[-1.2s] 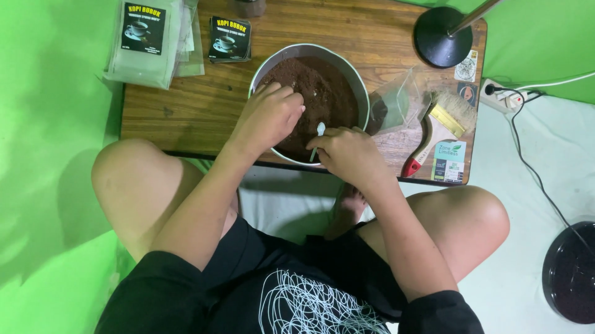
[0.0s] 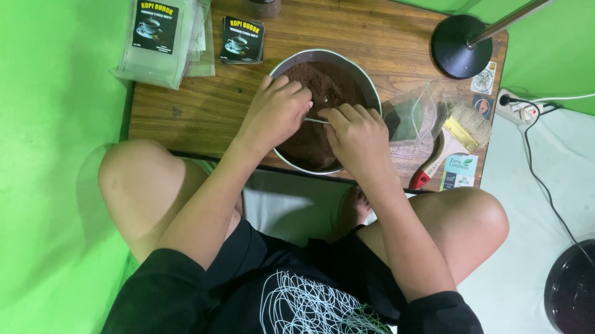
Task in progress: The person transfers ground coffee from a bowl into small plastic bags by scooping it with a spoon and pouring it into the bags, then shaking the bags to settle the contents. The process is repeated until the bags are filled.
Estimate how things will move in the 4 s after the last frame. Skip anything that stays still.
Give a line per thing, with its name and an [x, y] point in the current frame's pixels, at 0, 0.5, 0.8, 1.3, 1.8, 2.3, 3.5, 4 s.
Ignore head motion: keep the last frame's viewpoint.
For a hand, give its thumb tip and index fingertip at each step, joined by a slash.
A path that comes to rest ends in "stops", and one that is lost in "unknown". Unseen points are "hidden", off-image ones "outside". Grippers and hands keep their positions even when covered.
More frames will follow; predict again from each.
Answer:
small white plastic spoon: [317, 121] [333, 81] [331, 90] [325, 127] [324, 97] [341, 95] [335, 138] [331, 111]
small white plastic spoon: hidden [307, 75] [308, 97] [309, 133] hidden hidden [312, 127] hidden
left hand: [311, 103]/[300, 107] [308, 88]/[308, 79] [304, 95]/[302, 96] [308, 119]/[307, 129] [306, 104]/[304, 111] [305, 96]/[300, 100] [310, 112]/[312, 119] [290, 86]/[289, 90]
right hand: [328, 127]/[324, 119] [337, 94]/[333, 85] [335, 101]/[329, 99] [329, 124]/[322, 116] [332, 100]/[326, 96] [345, 100]/[341, 89] [337, 137]/[334, 135] [337, 113]/[334, 106]

